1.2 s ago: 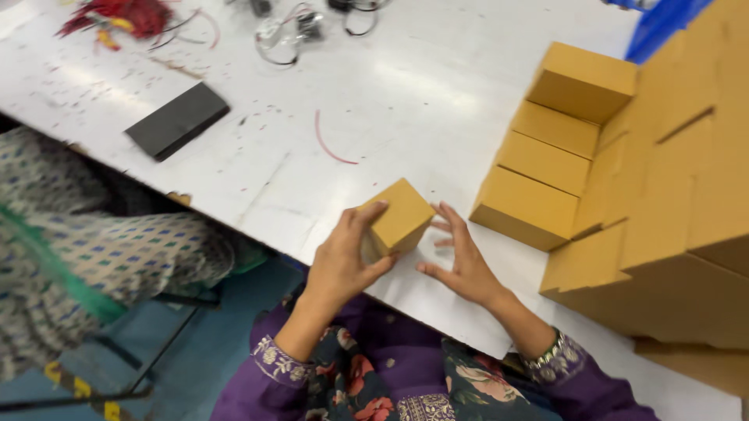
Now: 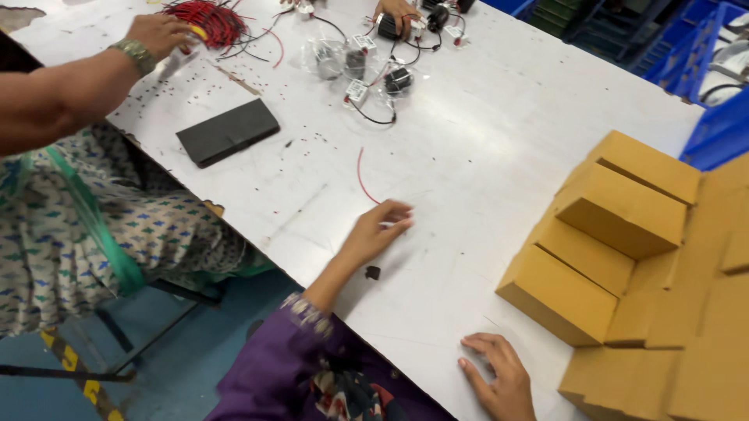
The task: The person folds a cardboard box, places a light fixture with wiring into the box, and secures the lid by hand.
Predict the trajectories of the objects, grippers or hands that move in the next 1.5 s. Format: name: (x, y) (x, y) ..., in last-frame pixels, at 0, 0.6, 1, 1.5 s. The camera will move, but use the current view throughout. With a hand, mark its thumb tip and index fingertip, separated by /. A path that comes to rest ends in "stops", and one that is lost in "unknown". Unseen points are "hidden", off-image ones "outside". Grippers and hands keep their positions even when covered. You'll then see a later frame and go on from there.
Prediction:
left hand: (408, 223)/(407, 209) (330, 251)/(320, 226) (335, 271)/(329, 237) (334, 288)/(340, 263)
right hand: (463, 363)/(466, 344) (433, 362)/(430, 344) (428, 360)/(424, 343) (391, 370)/(391, 340)

